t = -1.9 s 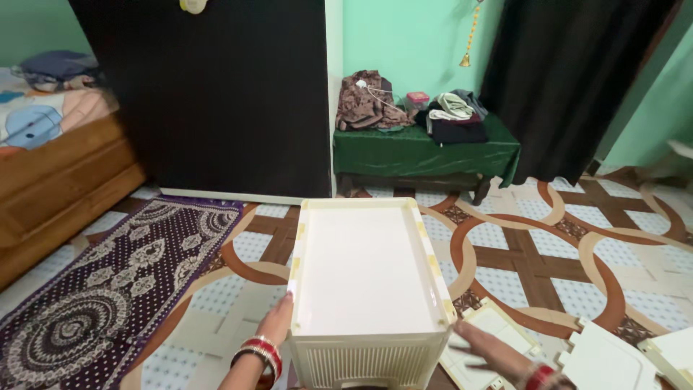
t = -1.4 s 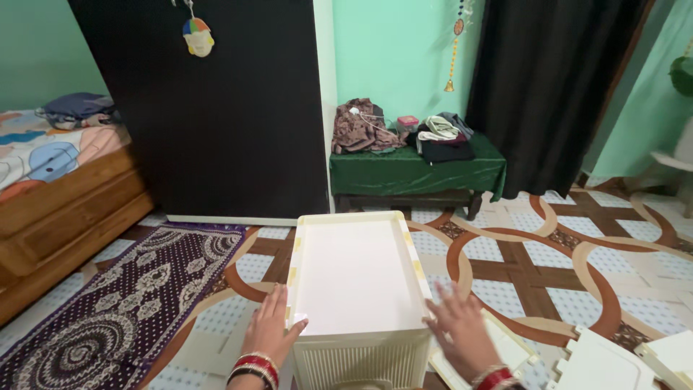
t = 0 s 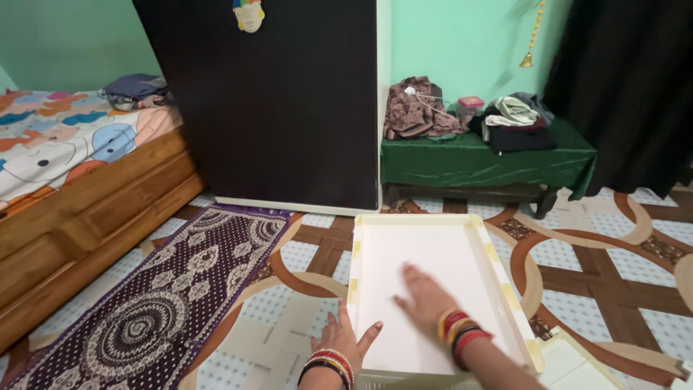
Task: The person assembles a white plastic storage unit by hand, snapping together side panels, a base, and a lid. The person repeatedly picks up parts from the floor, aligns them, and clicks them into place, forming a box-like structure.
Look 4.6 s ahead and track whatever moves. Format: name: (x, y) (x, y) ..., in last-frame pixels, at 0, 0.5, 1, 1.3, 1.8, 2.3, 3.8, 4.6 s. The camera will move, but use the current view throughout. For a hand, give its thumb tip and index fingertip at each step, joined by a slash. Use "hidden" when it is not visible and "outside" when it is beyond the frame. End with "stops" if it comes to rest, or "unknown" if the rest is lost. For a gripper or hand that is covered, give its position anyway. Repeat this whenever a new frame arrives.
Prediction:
white plastic side panel with tabs: hidden hidden outside outside outside outside (648, 288) (540, 253)
left hand: (380, 325)/(337, 298) (375, 309)/(334, 278) outside outside outside outside (622, 287)/(606, 252) (439, 259)/(411, 231)
right hand: (399, 298)/(408, 270) outside/(444, 376) outside/(685, 295) outside outside outside (645, 300)/(671, 258) (570, 259)/(598, 218)

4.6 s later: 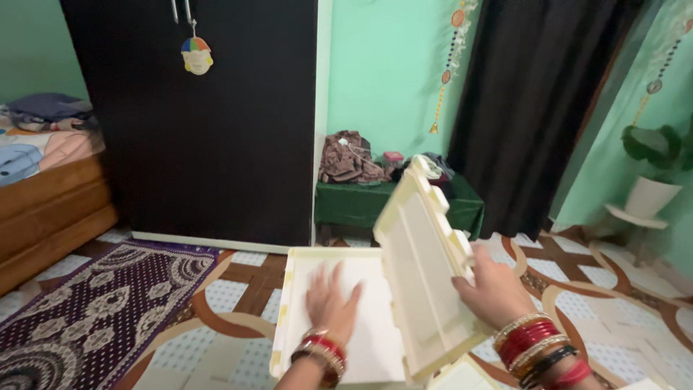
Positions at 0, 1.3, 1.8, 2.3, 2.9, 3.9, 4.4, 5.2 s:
white plastic side panel with tabs: (430, 271) (439, 270) (438, 273) (437, 275) (442, 274) (414, 260) (397, 305) (397, 305)
left hand: (362, 285)/(339, 261) (325, 347)/(283, 308) (330, 351)/(286, 308) (332, 349)/(287, 307) (335, 347)/(289, 306) (476, 332)/(464, 336) outside outside
right hand: (454, 279)/(472, 248) (462, 265)/(471, 227) (455, 261)/(460, 225) (438, 249)/(455, 225) (433, 232)/(440, 215) (601, 324)/(564, 338) outside outside

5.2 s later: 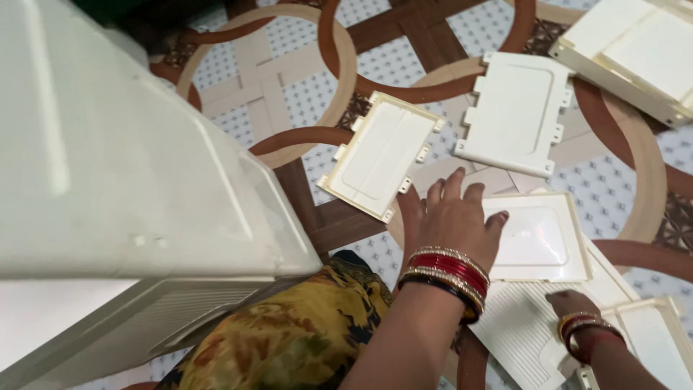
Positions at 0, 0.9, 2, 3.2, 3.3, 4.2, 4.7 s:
white plastic side panel with tabs: (108, 163) (108, 163) (108, 163) (151, 30) (160, 33) (102, 41) (64, 58)
white plastic side panel with tabs: (655, 344) outside hidden outside outside outside outside
left hand: (505, 216)/(478, 186) (493, 263)/(473, 243) unknown
right hand: (537, 286)/(545, 289) (618, 386)/(637, 370) unknown

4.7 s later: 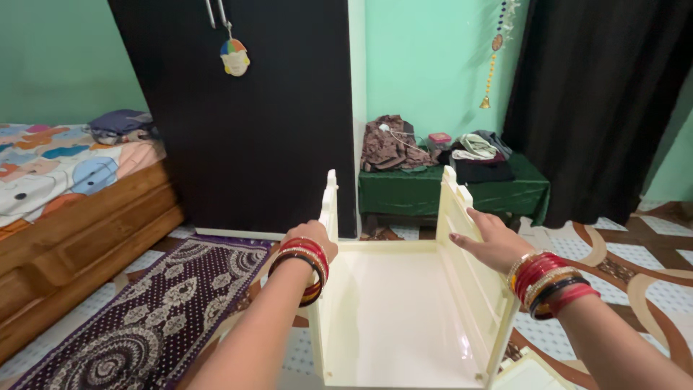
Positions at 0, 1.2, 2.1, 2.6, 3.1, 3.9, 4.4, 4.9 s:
left hand: (326, 244)/(317, 240) (352, 234)/(325, 208) (513, 329)/(484, 302) outside/(592, 378) outside outside outside outside
right hand: (452, 237)/(473, 209) (462, 208)/(478, 187) (570, 384)/(606, 332) outside outside outside outside outside

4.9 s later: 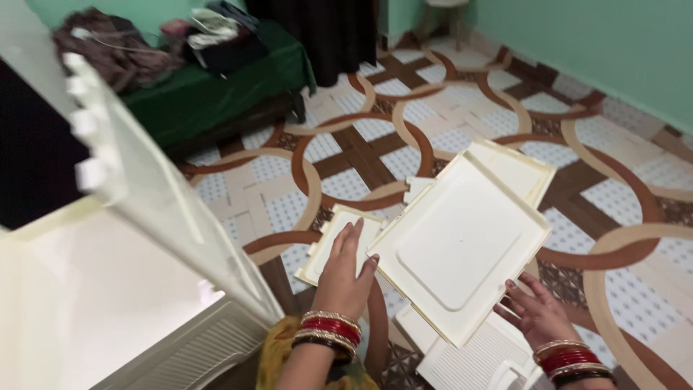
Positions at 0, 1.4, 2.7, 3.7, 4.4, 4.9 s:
white plastic side panel with tabs: (19, 303) (19, 303) (19, 303) (19, 303) outside outside
white plastic back panel with plain rim: (459, 245) (236, 253) (208, 237) outside (28, 86) (92, 127)
left hand: (375, 255)/(359, 220) (41, 334)/(69, 309) outside unknown
right hand: (512, 286)/(512, 274) (322, 235)/(314, 217) (292, 225)/(291, 201) outside (8, 47)/(9, 41) (54, 90)/(25, 70)

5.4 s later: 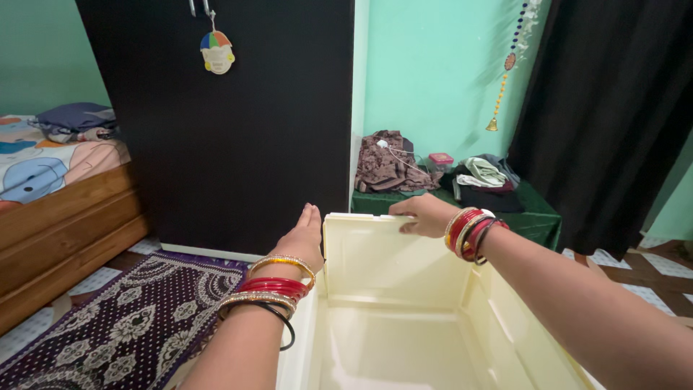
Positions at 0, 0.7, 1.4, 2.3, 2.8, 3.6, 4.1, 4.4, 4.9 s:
white plastic side panel with tabs: (514, 330) (514, 330) (514, 330) (514, 330) (514, 330) (514, 330) (514, 330) (515, 302) (517, 291)
white plastic side panel with tabs: (304, 325) (301, 320) (301, 321) (307, 319) (308, 322) (311, 330) (321, 316) (321, 304) (318, 281)
left hand: (306, 257)/(313, 206) (301, 258)/(311, 206) (295, 258)/(310, 207) (292, 263)/(310, 210) (298, 259)/(313, 209) (313, 259)/(326, 207) (316, 259)/(327, 208) (316, 250)/(327, 208) (322, 239)/(313, 210)
right hand: (402, 231)/(389, 212) (397, 222)/(385, 203) (403, 227)/(393, 208) (403, 230)/(393, 211) (401, 228)/(393, 210) (398, 232)/(388, 212) (423, 205)/(422, 178) (453, 221)/(466, 198) (472, 222)/(465, 216)

